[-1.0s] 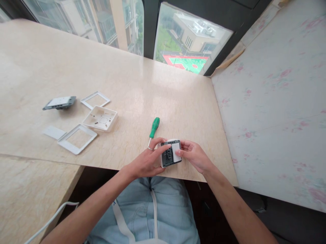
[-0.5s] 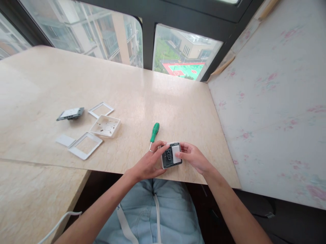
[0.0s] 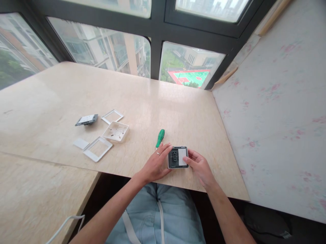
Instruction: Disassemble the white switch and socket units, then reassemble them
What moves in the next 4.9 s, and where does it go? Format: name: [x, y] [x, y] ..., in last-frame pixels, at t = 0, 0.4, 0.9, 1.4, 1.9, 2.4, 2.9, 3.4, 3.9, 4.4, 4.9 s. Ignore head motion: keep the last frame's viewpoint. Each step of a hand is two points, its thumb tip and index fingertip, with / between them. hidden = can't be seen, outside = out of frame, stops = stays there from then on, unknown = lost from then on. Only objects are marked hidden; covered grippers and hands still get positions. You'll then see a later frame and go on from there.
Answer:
white switch unit with dark inner plate: [178, 157] [183, 160] [184, 155] [186, 158] [185, 159] [184, 159] [181, 158] [184, 158] stops
small white rocker button: [80, 143] [80, 143] [80, 143] [80, 143] [80, 141] [79, 140] [123, 142] [174, 154] stops
left hand: [172, 166]/[174, 146] [177, 172]/[176, 146] [173, 165]/[167, 143] [91, 141]/[85, 135] [85, 140]/[69, 141] [84, 144]/[77, 138] [120, 140]/[123, 138] [176, 158]/[174, 152] [180, 159]/[176, 152] [179, 159]/[176, 152] [177, 159]/[175, 152]
right hand: [184, 156]/[183, 149] [190, 156]/[184, 152] [191, 152]/[184, 149] [191, 155]/[188, 149] [190, 154]/[189, 148] [190, 154]/[187, 152] [190, 156]/[187, 152] [189, 161]/[187, 151] [187, 162]/[190, 151] [183, 164]/[191, 151] [182, 164]/[189, 151]

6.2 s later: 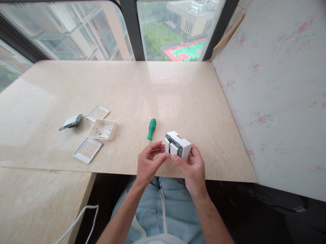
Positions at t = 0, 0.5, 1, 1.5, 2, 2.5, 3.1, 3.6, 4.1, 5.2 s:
white switch unit with dark inner plate: [178, 147] [179, 149] [176, 156] [175, 157] [175, 157] [174, 153] [174, 152] [172, 154] [171, 155] [173, 151]
small white rocker button: [167, 146] [169, 146] [170, 157] [170, 157] [170, 157] [170, 152] [169, 152] [168, 156] [167, 157] [170, 150]
left hand: [169, 154]/[163, 143] [169, 152]/[169, 148] [175, 162]/[172, 142] [174, 163]/[175, 147] [176, 161]/[174, 148] [176, 166]/[172, 145] [175, 163]/[170, 144] [169, 147]/[170, 144] [169, 147]/[170, 147] [174, 165]/[162, 137]
right hand: [174, 154]/[182, 139] [177, 154]/[183, 140] [184, 157]/[179, 146] [182, 157]/[177, 148] [181, 154]/[175, 148] [180, 147]/[178, 143] [180, 148]/[177, 144] [177, 149]/[176, 144] [176, 146]/[175, 146] [178, 144]/[174, 143]

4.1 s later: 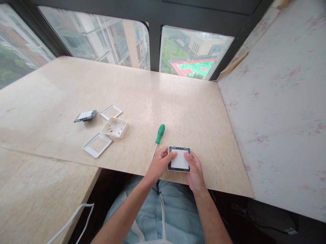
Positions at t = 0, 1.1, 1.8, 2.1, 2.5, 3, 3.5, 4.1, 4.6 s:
white switch unit with dark inner plate: [179, 159] [180, 157] [180, 157] [180, 158] [181, 159] [182, 159] [181, 160] [182, 159] [187, 157]
wide-bordered white faceplate frame: [98, 144] [98, 144] [98, 144] [98, 144] [98, 144] [98, 144] [98, 144] [91, 149] [145, 130]
left hand: [179, 151]/[178, 152] [179, 170]/[171, 142] [180, 170]/[173, 143] [180, 170]/[175, 145] [183, 171]/[178, 148] [182, 169]/[176, 146] [183, 171]/[177, 147] [183, 172]/[177, 145] [177, 162]/[177, 147]
right hand: [185, 152]/[182, 152] [186, 150]/[181, 149] [188, 154]/[188, 148] [187, 157]/[189, 148] [181, 153]/[187, 141] [94, 165]/[93, 156] [96, 158]/[96, 158] [95, 157]/[94, 158] [144, 141]/[150, 137]

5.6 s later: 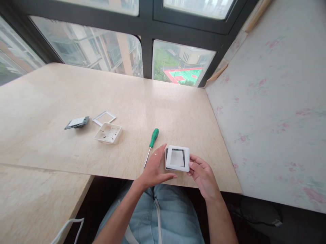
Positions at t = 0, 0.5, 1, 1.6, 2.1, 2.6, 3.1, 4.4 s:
white switch unit with dark inner plate: [176, 161] [176, 161] [176, 161] [176, 161] [176, 161] [175, 161] [174, 156] [170, 155]
wide-bordered white faceplate frame: [177, 158] [176, 159] [175, 159] [175, 159] [175, 159] [175, 159] [108, 152] [72, 157]
left hand: [176, 177]/[167, 145] [174, 172]/[168, 147] [172, 171]/[168, 146] [173, 173]/[168, 145] [173, 172]/[169, 146] [173, 172]/[166, 146] [109, 164]/[90, 149] [108, 162]/[112, 157]
right hand: [188, 161]/[186, 156] [186, 161]/[186, 154] [178, 171]/[181, 151] [180, 171]/[181, 151] [180, 171]/[181, 152] [180, 172]/[184, 150] [177, 164]/[181, 148] [116, 120]/[110, 122]

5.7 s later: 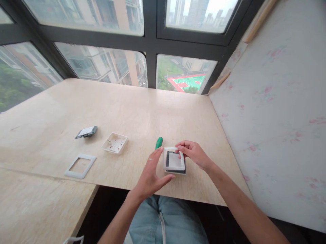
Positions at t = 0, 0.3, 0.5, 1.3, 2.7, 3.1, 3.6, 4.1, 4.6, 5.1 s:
thin white faceplate frame: [174, 159] [180, 161] [180, 161] [177, 160] [175, 160] [175, 160] [175, 159] [175, 160] [174, 164] [175, 163]
left hand: [173, 175]/[164, 149] [175, 174]/[171, 148] [175, 174]/[171, 148] [174, 174]/[171, 149] [174, 176]/[172, 152] [172, 175]/[173, 152] [172, 173]/[174, 153] [171, 174]/[174, 155] [173, 177]/[172, 152] [175, 166]/[172, 158]
right hand: [177, 146]/[176, 148] [185, 150]/[182, 150] [184, 150]/[181, 151] [180, 175]/[178, 151] [180, 176]/[177, 152] [179, 175]/[175, 152] [179, 173]/[173, 152] [179, 173]/[173, 153] [178, 175]/[176, 150] [179, 173]/[183, 150]

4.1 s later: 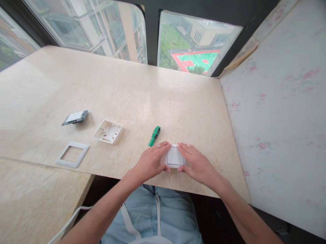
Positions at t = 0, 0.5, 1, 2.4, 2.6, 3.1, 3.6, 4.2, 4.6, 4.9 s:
white switch unit with dark inner plate: [175, 157] [174, 158] [175, 157] [176, 166] [176, 167] [178, 165] [178, 163] [179, 163] [179, 163] [178, 159]
small white rocker button: [172, 156] [170, 157] [172, 155] [174, 168] [173, 169] [174, 166] [174, 165] [175, 164] [175, 164] [175, 158]
thin white faceplate frame: [175, 155] [174, 156] [175, 156] [176, 166] [176, 167] [178, 164] [178, 163] [179, 163] [179, 162] [178, 158]
left hand: [169, 167]/[173, 148] [171, 170]/[171, 145] [174, 160]/[171, 151] [170, 153]/[171, 159] [169, 149]/[169, 159] [173, 147]/[173, 155] [170, 150]/[173, 147] [172, 147]/[175, 152] [172, 147]/[177, 151] [170, 144]/[173, 143]
right hand: [178, 166]/[172, 146] [177, 169]/[176, 143] [178, 167]/[184, 142] [187, 154]/[179, 153] [187, 152]/[180, 153] [187, 151]/[180, 151] [189, 151]/[181, 149] [189, 149]/[181, 152] [188, 149]/[181, 151] [188, 145]/[183, 144]

